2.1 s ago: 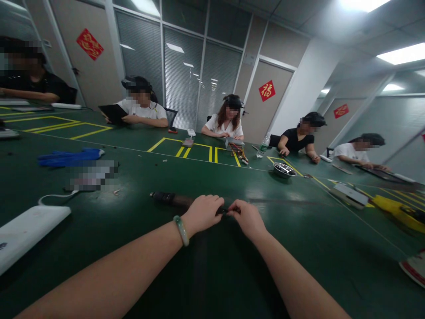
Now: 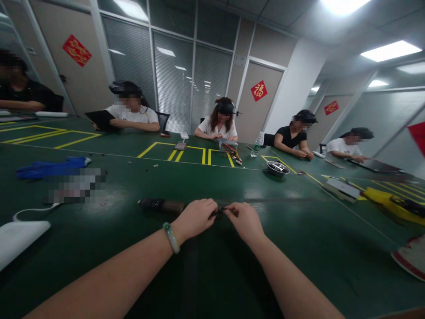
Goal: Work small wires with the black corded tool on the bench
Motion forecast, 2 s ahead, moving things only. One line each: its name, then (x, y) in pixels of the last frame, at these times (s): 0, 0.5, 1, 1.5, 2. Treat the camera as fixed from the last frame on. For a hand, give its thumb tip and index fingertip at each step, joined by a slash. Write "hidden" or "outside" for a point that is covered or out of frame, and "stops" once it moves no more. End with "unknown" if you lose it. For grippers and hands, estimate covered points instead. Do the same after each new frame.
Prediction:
right hand: (228, 211)/(226, 211) (225, 218)/(225, 219) (225, 217)/(225, 219) (224, 216)/(224, 217) (221, 213)/(220, 212)

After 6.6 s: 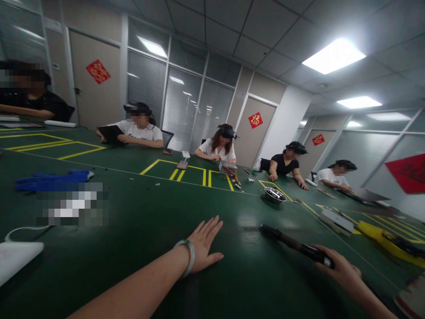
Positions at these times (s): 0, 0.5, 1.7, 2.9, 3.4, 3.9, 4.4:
black corded electric screwdriver: (298, 246) (184, 230) (177, 230) stops
left hand: (223, 257)/(224, 223) (229, 246)/(232, 221) (214, 245)/(217, 239) (219, 243)/(218, 241) (219, 243)/(218, 241) (219, 243)/(218, 242) (218, 243)/(219, 238)
right hand: (311, 259)/(307, 244) (212, 239)/(210, 224) (236, 233)/(234, 234) (228, 245)/(226, 243) (228, 245)/(226, 243) (227, 243)/(225, 242) (226, 240)/(223, 240)

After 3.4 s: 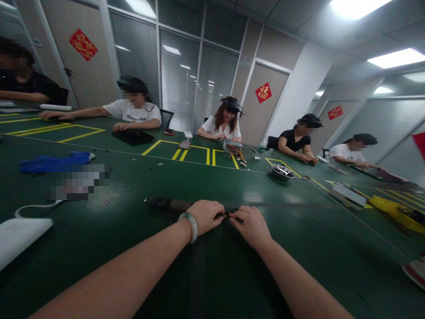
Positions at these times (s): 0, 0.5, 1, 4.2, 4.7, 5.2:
black corded electric screwdriver: (181, 206) (181, 207) (181, 207) hidden hidden (289, 208)
left hand: (222, 217)/(222, 216) (222, 218)/(222, 217) (222, 218)/(223, 213) (228, 233)/(233, 212) unknown

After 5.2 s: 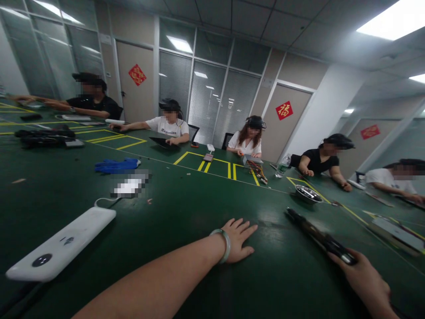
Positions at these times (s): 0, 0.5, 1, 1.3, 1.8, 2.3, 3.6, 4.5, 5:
black corded electric screwdriver: (318, 236) (237, 216) (239, 219) (243, 223) (221, 218) (217, 220) (208, 218) stops
left hand: (256, 253)/(258, 228) (181, 174)/(170, 169) (190, 178)/(182, 171) (255, 243)/(260, 217) (241, 235)/(244, 220) (236, 233)/(241, 218) (249, 234)/(246, 230) (246, 232)/(246, 230) (246, 232)/(245, 231)
right hand: (326, 249)/(336, 245) (256, 232)/(255, 221) (269, 245)/(272, 223) (287, 249)/(283, 246) (272, 237)/(270, 233) (279, 245)/(277, 247) (258, 237)/(255, 236) (255, 234)/(252, 234) (253, 232)/(252, 233)

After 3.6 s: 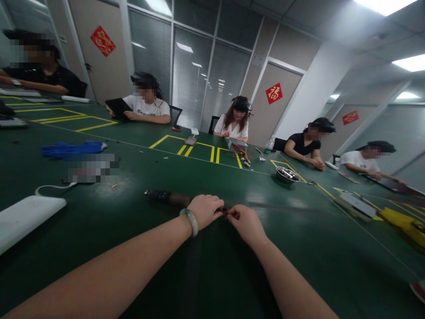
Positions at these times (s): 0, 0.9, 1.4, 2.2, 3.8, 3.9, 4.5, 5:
black corded electric screwdriver: (181, 201) (182, 200) (182, 201) (181, 201) hidden (312, 231) stops
left hand: (222, 214)/(219, 210) (219, 212)/(219, 211) (220, 212)/(219, 211) (220, 213)/(219, 212) (223, 218)/(224, 202) (222, 218)/(220, 199) (221, 218)/(221, 200) (215, 228)/(229, 209)

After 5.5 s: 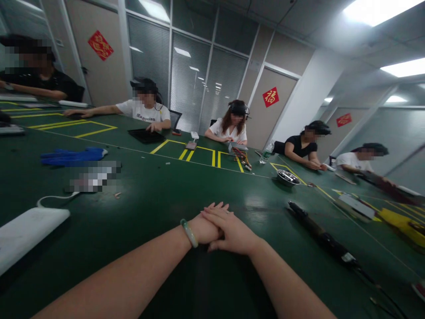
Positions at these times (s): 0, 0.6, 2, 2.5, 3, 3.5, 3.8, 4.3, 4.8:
black corded electric screwdriver: (319, 234) (316, 229) (188, 209) stops
right hand: (212, 253)/(206, 212) (325, 242)/(335, 238) (238, 232)/(239, 216) (251, 223)/(251, 223) (241, 224)/(239, 224) (236, 222)/(235, 222) stops

